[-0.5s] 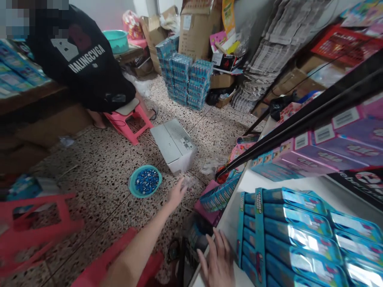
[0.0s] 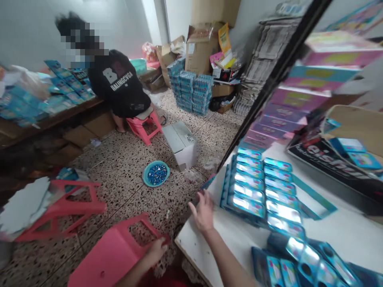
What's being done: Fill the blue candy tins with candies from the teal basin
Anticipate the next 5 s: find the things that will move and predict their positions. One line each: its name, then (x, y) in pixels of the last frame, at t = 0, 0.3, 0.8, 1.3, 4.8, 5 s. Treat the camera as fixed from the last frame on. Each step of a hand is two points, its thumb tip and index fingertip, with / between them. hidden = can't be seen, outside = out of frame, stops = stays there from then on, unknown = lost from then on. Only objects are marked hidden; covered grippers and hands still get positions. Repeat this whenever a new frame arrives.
right hand: (188, 205)/(193, 196) outside unknown

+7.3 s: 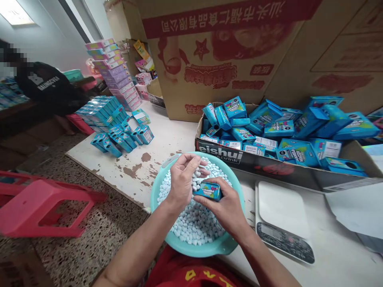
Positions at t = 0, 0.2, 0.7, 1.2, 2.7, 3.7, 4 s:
blue candy tin: (207, 191) (209, 186) (224, 194) (228, 193) (212, 188) (217, 191) (216, 192)
left hand: (202, 156)/(200, 160) (201, 155)/(201, 162) (188, 152)/(192, 155) (205, 192)/(202, 190) (205, 159)/(202, 161) (205, 157)/(202, 161) (208, 161)/(206, 164)
right hand: (196, 193)/(203, 183) (198, 193)/(205, 181) (211, 197)/(218, 183) (221, 191)/(229, 182) (199, 193)/(207, 182) (205, 196)/(212, 183) (203, 197)/(210, 184)

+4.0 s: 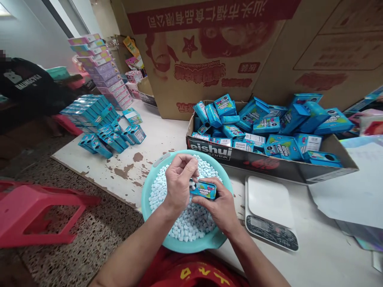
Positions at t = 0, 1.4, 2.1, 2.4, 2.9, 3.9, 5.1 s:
blue candy tin: (203, 190) (284, 207) stops
blue candy tin: hidden hidden (227, 189) (215, 166) (160, 134) hidden (196, 188)
left hand: (195, 159)/(193, 163) (200, 182)/(195, 180) (178, 163)/(180, 166) (179, 171)/(181, 176) (171, 170)/(176, 177) (190, 161)/(190, 166) (186, 155)/(185, 159)
right hand: (191, 195)/(199, 182) (282, 149)/(297, 144) (225, 191)/(232, 179) (217, 157)/(221, 151) (165, 128)/(170, 115) unknown

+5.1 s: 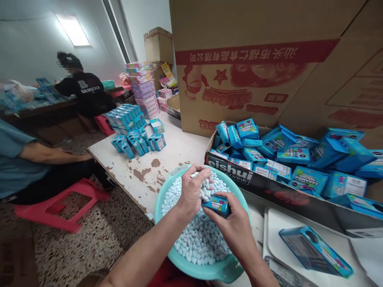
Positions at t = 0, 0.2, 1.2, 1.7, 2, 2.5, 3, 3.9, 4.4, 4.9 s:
blue candy tin: (216, 205) (220, 207) (234, 211) (228, 212) (225, 213) (219, 214) (224, 209) (228, 207) (345, 283) outside
left hand: (213, 169)/(210, 173) (213, 169)/(210, 172) (207, 168)/(209, 173) (220, 214)/(211, 200) (211, 205)/(208, 206) (207, 166)/(207, 172) (218, 166)/(214, 175) (225, 169)/(225, 174) (214, 187)/(210, 186) (218, 216)/(213, 218)
right hand: (207, 206)/(214, 196) (208, 205)/(214, 196) (221, 208)/(230, 197) unknown

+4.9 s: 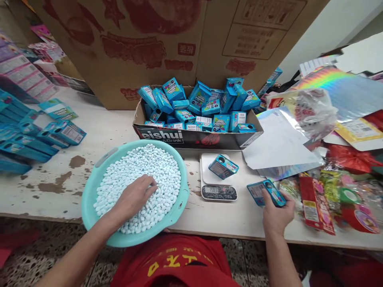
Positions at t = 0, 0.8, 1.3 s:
blue candy tin: (223, 167) (223, 167) (155, 173)
blue candy tin: (266, 194) (257, 195) (257, 195)
left hand: (156, 185)/(154, 189) (150, 180)/(151, 179) (136, 158)/(153, 160)
right hand: (264, 189)/(281, 192) (218, 170)/(226, 168) (164, 174)/(163, 164)

